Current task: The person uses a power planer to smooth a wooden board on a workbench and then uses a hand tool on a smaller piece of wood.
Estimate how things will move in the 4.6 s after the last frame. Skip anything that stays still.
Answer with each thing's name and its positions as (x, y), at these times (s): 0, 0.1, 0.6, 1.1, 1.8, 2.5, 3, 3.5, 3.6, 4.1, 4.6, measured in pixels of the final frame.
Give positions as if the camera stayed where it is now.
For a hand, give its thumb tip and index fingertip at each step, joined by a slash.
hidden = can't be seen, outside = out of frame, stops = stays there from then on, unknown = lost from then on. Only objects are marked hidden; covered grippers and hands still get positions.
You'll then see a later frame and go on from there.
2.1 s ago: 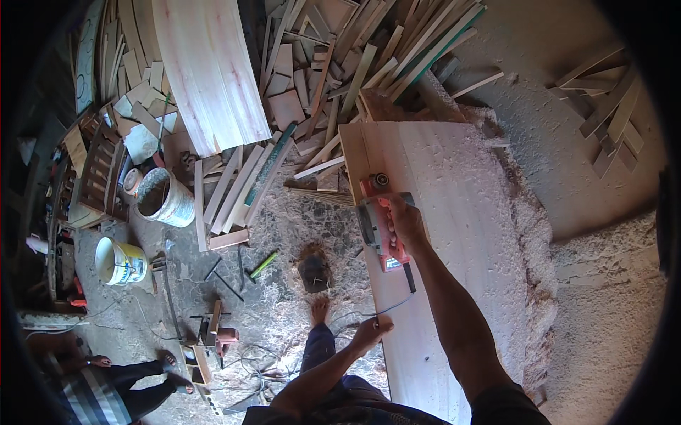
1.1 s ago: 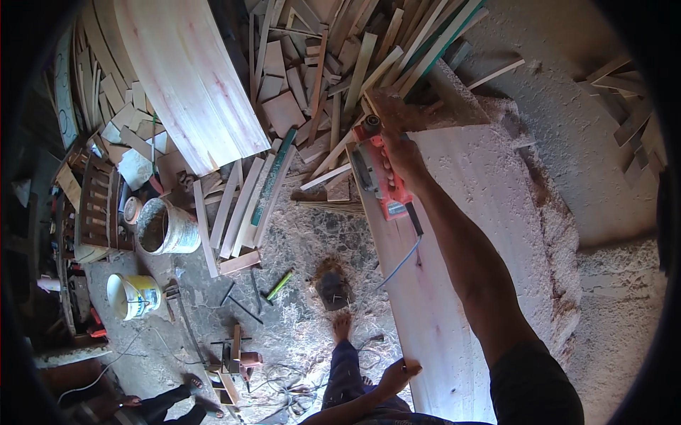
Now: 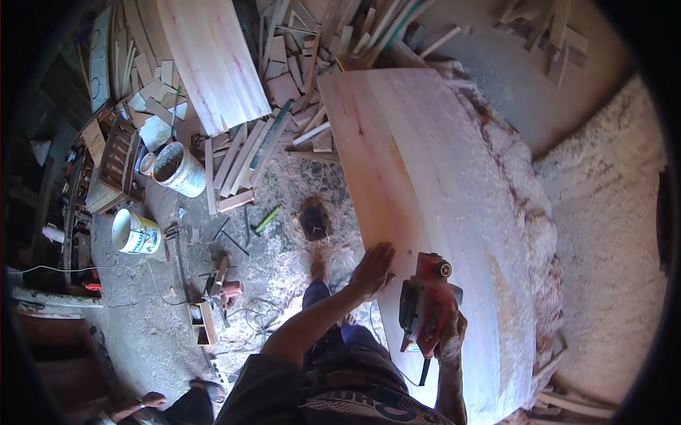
red electric power planer: (429, 303) (439, 330) (440, 410) outside outside outside outside outside outside outside outside
left hand: (391, 274)/(390, 251) (400, 299)/(400, 274) (407, 380)/(415, 362) (411, 415)/(422, 403) outside outside outside unknown
right hand: (452, 304)/(437, 310) (462, 333)/(448, 332) (461, 418)/(451, 404) outside outside outside outside outside outside outside outside

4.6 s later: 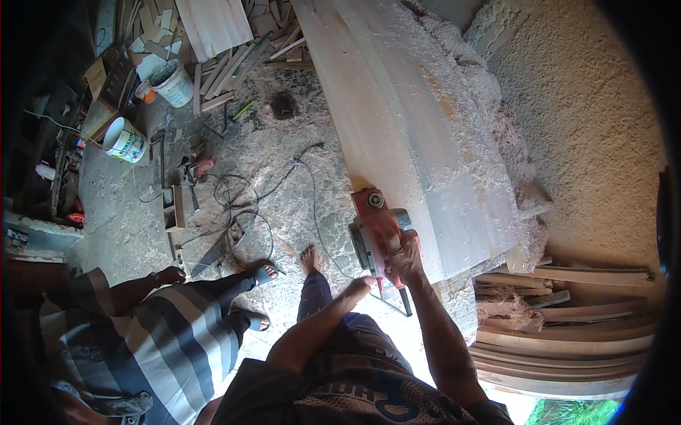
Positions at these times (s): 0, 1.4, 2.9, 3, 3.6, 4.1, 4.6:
red electric power planer: (379, 236) (356, 172) (338, 117) (338, 114) (330, 93) (327, 82) (323, 70)
left hand: (371, 286)/(377, 284) (379, 263)/(379, 263) (364, 196)/(364, 199) (364, 192)/(364, 196) (365, 189)/(362, 196) (358, 173)/(359, 179) (350, 150)/(350, 153)
right hand: (387, 229)/(387, 246) (362, 153)/(364, 180) (344, 98)/(344, 119) (344, 95)/(344, 117) (336, 73)/(336, 94) (336, 65)/(335, 87) (330, 53)/(330, 72)

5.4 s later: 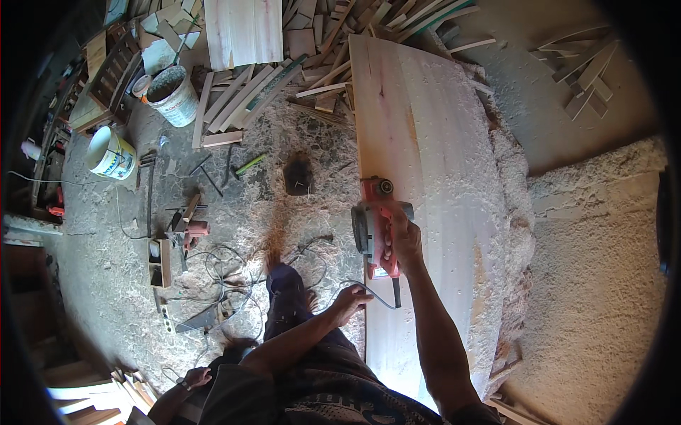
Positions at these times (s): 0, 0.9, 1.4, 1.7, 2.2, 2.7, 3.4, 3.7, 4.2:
red electric power planer: (380, 226) (376, 149) (374, 117) (371, 99) (368, 74) (365, 52) (386, 37) (404, 128) (431, 284)
left hand: (372, 297)/(370, 293) (366, 232)/(367, 227) (372, 199)/(370, 201) (375, 200)/(370, 206) (374, 207)/(369, 211) (374, 209)/(369, 214) (349, 198)/(347, 204) (318, 104)/(320, 91) (365, 237)/(392, 233)
right hand: (397, 209)/(386, 231) (391, 138)/(385, 159) (387, 106)/(382, 126) (385, 85)/(378, 104) (379, 59)/(375, 77) (374, 38)/(372, 52) (379, 33)/(379, 33) (395, 117)/(383, 126) (422, 288)/(408, 282)

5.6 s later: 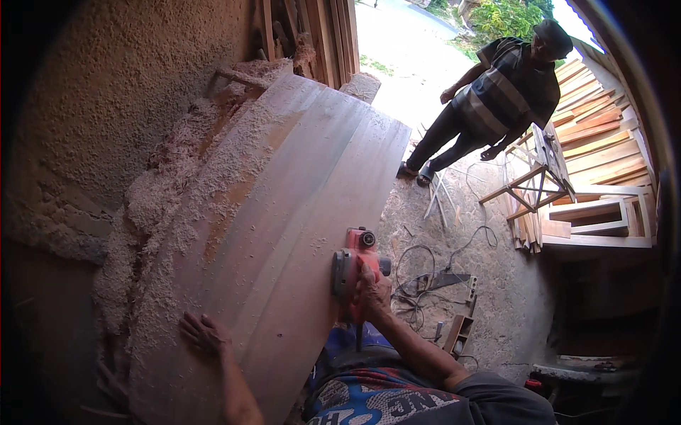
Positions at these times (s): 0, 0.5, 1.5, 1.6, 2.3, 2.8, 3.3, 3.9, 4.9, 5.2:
red electric power planer: (359, 272) (358, 253) (378, 196) (379, 192) (402, 162) (441, 285) (456, 332) (457, 307) (419, 402) (444, 380)
left hand: (203, 319)/(185, 316) (204, 318)/(186, 316) (204, 320)/(184, 317) (203, 321)/(184, 317) (202, 320)/(182, 316) (236, 316)/(215, 304) (245, 366)/(225, 363) (268, 335)/(243, 326) unknown
right hand: (364, 264)/(358, 270) (367, 242)/(360, 256) (386, 179)/(378, 196) (386, 175)/(378, 191) (412, 139)/(404, 156) (462, 261)/(453, 269) (476, 315)/(463, 320) (475, 296)/(465, 302) (427, 400)/(422, 404) (446, 377)/(443, 381)

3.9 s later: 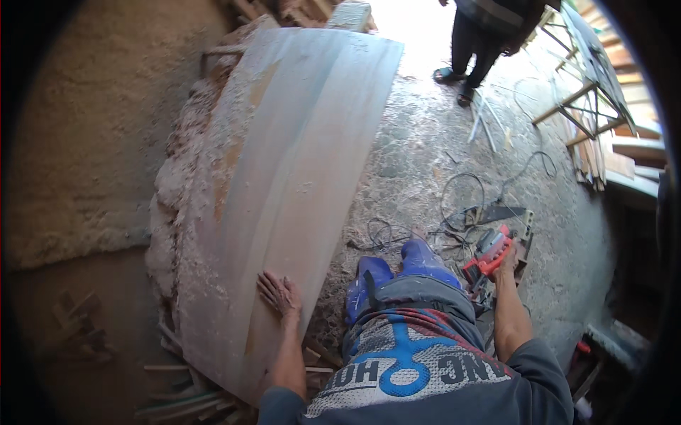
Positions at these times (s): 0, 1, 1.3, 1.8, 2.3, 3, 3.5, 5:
red electric power planer: (491, 251) (445, 357) (475, 336) (510, 270) (409, 275) (355, 313) stops
right hand: (516, 238)/(505, 244) (457, 354)/(451, 358) (479, 331)/(476, 336) (510, 268)/(512, 262) (424, 273)/(416, 264) (368, 307)/(364, 304) (398, 302)/(394, 294) (462, 338)/(459, 336)

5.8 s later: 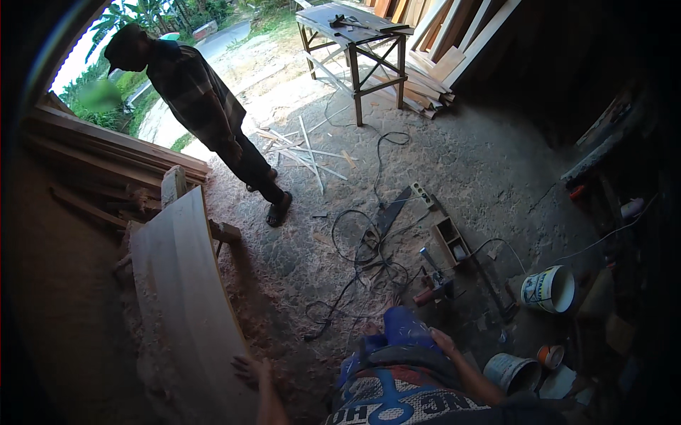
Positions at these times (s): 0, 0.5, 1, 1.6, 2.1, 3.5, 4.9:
dark T-shaped hand tool: hidden hidden hidden (333, 30) hidden (141, 218) (150, 348)
large pale wooden board: (186, 319) (186, 319) (186, 319) (186, 319) (186, 319) (186, 319) outside
left hand: (267, 360)/(233, 359) (259, 367)/(232, 365) (242, 287)/(216, 284) (254, 212)/(241, 216) (324, 241)/(313, 259) (321, 296)/(322, 296) (294, 397)/(290, 387)
right hand: (430, 333)/(427, 329) (453, 285)/(452, 291) (363, 149)/(366, 156) (334, 32)/(335, 37) (337, 31)/(340, 28) (151, 208)/(144, 218) (158, 346)/(158, 340)

